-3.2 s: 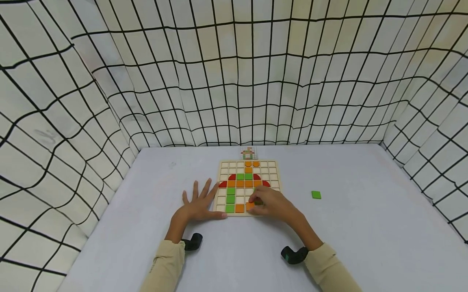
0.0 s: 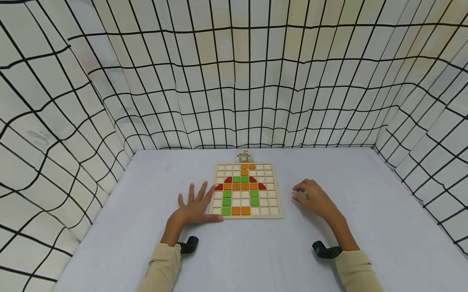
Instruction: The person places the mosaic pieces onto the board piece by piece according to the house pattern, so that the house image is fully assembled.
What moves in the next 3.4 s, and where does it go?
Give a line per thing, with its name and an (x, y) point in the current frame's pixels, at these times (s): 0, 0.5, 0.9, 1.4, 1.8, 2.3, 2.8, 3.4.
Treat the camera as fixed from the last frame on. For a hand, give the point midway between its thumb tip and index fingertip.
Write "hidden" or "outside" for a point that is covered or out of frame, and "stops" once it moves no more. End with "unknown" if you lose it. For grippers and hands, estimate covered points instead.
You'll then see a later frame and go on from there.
green square tile: hidden (312, 197) (311, 197) (304, 199) (291, 201) (268, 206) (256, 210) (256, 210)
right hand: (283, 194) (301, 197) (302, 198) (295, 200) (281, 202) (258, 206) (247, 211) (247, 211)

